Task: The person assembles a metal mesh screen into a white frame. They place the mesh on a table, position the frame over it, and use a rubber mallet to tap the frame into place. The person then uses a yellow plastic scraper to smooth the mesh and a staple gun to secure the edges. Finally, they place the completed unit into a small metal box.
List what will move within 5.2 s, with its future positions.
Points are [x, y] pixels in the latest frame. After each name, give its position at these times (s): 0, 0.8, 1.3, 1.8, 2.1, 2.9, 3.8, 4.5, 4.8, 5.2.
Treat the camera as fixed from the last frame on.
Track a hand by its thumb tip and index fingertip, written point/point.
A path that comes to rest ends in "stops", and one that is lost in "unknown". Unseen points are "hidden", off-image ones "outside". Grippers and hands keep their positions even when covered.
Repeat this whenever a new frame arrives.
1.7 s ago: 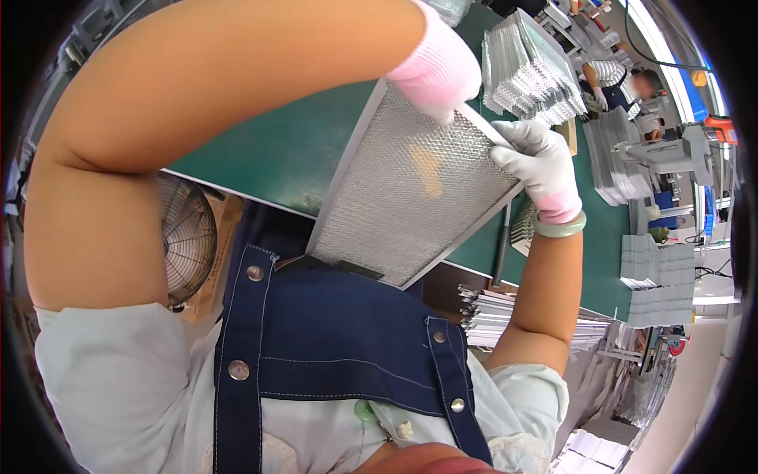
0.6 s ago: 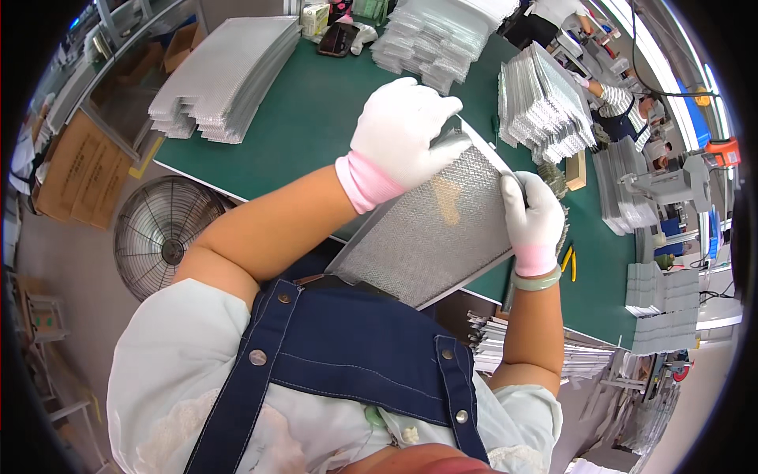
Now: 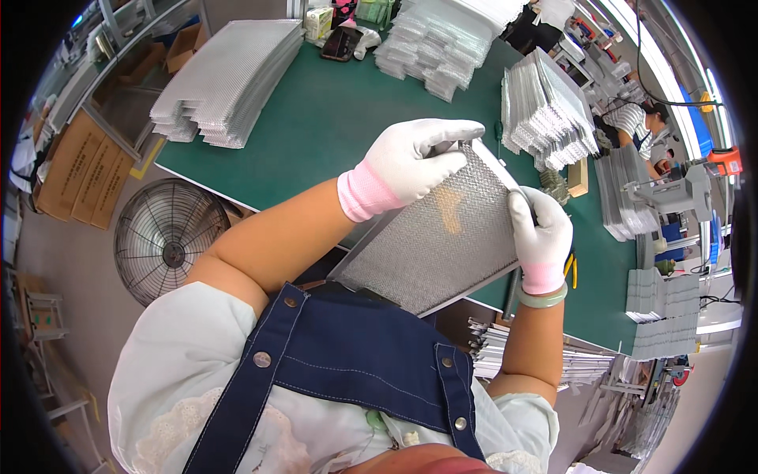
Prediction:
framed metal mesh filter: [436, 235] [438, 237] [435, 242] [432, 245] [417, 246] [361, 187] [389, 208] [389, 208] [383, 214] [397, 208]
yellow plastic scraper: [449, 207] [449, 207] [449, 207] [449, 207] [449, 207] [446, 195] [410, 137] [406, 137] [375, 128] [493, 194]
left hand: [459, 168]/[469, 128] [470, 183]/[470, 136] [466, 187]/[468, 148] [456, 184]/[460, 150] [446, 178]/[451, 147] [339, 87]/[337, 82] [373, 125]/[363, 115] [370, 132]/[364, 115] [365, 133]/[359, 114] [358, 133]/[357, 120]
right hand: [513, 195]/[517, 192] [502, 193]/[502, 169] [493, 197]/[496, 174] [484, 194]/[491, 168] [471, 192]/[479, 163] [441, 209]/[465, 208] [411, 162]/[409, 145] [402, 158]/[399, 149] [374, 149]/[373, 142] [486, 220]/[494, 201]

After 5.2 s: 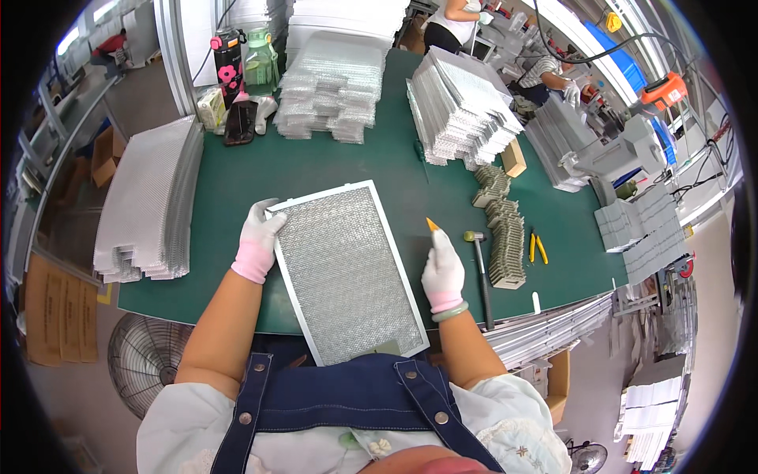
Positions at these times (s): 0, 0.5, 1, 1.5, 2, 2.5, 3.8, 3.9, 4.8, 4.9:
framed metal mesh filter: [348, 273] [399, 280] [407, 291] [354, 203] [372, 205] [373, 210] [374, 206] [367, 208] [318, 247] [316, 245]
yellow plastic scraper: [432, 226] [439, 255] stops
small mallet with black handle: [482, 276] [482, 276] [482, 276] [482, 276] [474, 256] [464, 294] [451, 320] [469, 335] [429, 286] [429, 274]
left hand: [284, 217]/[279, 201] [380, 194]/[373, 167] [394, 231]/[377, 229] [424, 265]/[419, 230] [437, 272]/[431, 253] [433, 287]/[425, 262] [417, 295]/[414, 263] [417, 288]/[407, 266] [333, 343]/[301, 330] [335, 346]/[299, 330]
right hand: [434, 251]/[435, 230] [394, 181]/[402, 168] [414, 196]/[424, 200] [415, 269]/[419, 249] [454, 262]/[469, 242] [454, 302]/[453, 300] [438, 312]/[444, 297] [441, 323]/[445, 307] [429, 289]/[432, 278] [430, 278]/[435, 267]

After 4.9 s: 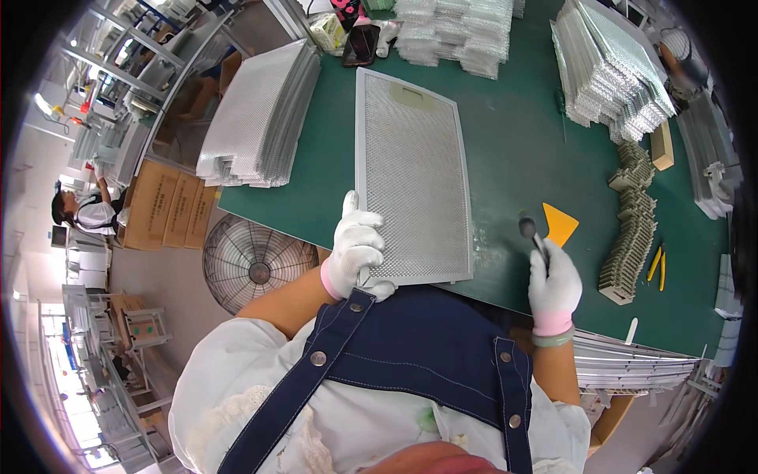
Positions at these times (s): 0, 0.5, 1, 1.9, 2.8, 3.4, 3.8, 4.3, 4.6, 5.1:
framed metal mesh filter: [412, 180] [411, 181] [480, 170] [454, 186] [450, 185] [445, 184] [390, 168] [428, 192] stops
yellow plastic scraper: [558, 225] [560, 223] [568, 216] [584, 202] [487, 136] [492, 124] [628, 194] [450, 145] [447, 123] [426, 109]
small mallet with black handle: [539, 249] [572, 226] stops
left hand: [398, 293]/[370, 264] [389, 301]/[373, 264] [527, 302]/[529, 283] [492, 289]/[497, 284] [489, 290]/[496, 282] [488, 289]/[490, 283] [384, 234]/[367, 210] [381, 271]/[375, 269] [388, 270]/[385, 265] [389, 272]/[384, 267]
right hand: [537, 253]/[547, 243] [539, 232]/[567, 245] [544, 233]/[562, 224] [569, 217]/[573, 210] [498, 155]/[491, 130] [503, 139]/[498, 120] [611, 207]/[626, 188] [450, 164]/[454, 148] [444, 138]/[450, 124] [413, 118]/[422, 110]

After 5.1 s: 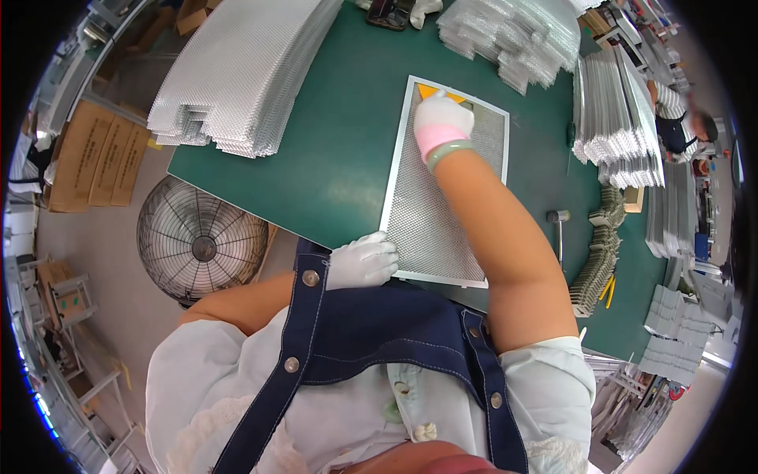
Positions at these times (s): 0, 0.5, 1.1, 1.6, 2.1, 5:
framed metal mesh filter: [441, 187] [446, 184] [530, 184] [558, 203] [560, 208] [569, 209]
yellow plastic scraper: [436, 95] [537, 174] stops
small mallet with black handle: [560, 246] [560, 246] [560, 246] [566, 274] [598, 292] [585, 313]
orange power driver with gray feeder: hidden hidden hidden hidden [710, 319] [700, 305]
left hand: [386, 272]/[383, 267] [384, 269]/[392, 262] [525, 304]/[554, 270] [546, 300]/[551, 282] [554, 305]/[560, 281] [577, 302]/[573, 270]
right hand: [432, 105]/[441, 98] [491, 201]/[519, 183] [481, 253]/[503, 226] [536, 259]/[552, 241] [582, 293]/[589, 283] unknown

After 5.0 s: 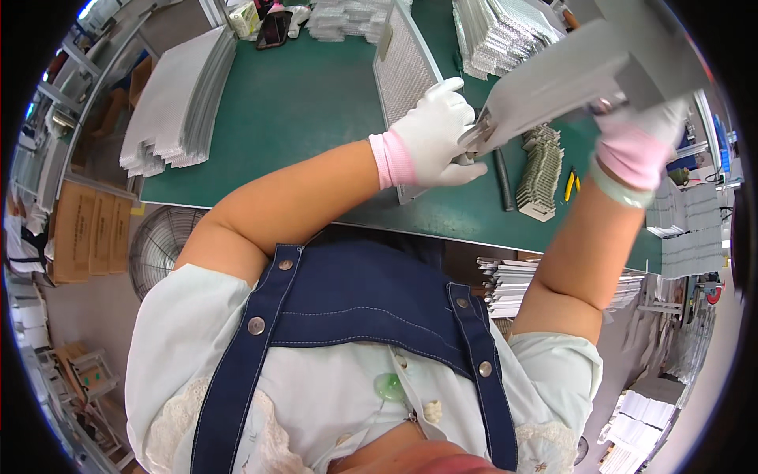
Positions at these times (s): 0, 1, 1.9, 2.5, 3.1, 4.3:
framed metal mesh filter: [409, 89] [407, 89] [336, 178] [454, 263] [457, 278] [465, 232]
orange power driver with gray feeder: [604, 71] [580, 58] [602, 152] [561, 136] [546, 145] [622, 136]
left hand: [480, 171]/[458, 143] [478, 173]/[465, 143] [315, 110]/[307, 97] [400, 262]/[399, 249] [417, 276]/[414, 266] [458, 210]/[444, 194]
right hand: [663, 57]/[642, 30] [618, 41]/[598, 22] [643, 143]/[652, 111] [612, 113]/[612, 114] [609, 107]/[607, 100] unknown

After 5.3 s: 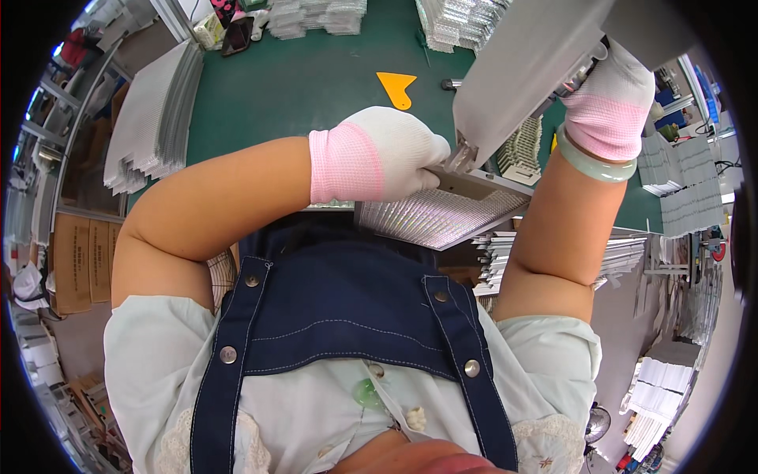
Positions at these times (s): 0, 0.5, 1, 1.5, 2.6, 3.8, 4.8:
framed metal mesh filter: [438, 207] [423, 202] [282, 106] [300, 135] [310, 147] [310, 147] [305, 142]
yellow plastic scraper: [397, 89] [397, 89] [397, 89] [397, 89] [363, 67] [322, 89] [389, 100]
small mallet with black handle: [451, 85] [451, 85] [451, 85] [451, 85] [451, 85] [451, 85] [398, 90]
orange power driver with gray feeder: [557, 59] [500, 20] outside outside outside outside hidden
left hand: [433, 178]/[423, 159] [367, 180]/[375, 160] [238, 194]/[250, 169] [281, 212]/[290, 188] [319, 102]/[308, 81] [283, 94]/[287, 89] [351, 209]/[372, 186]

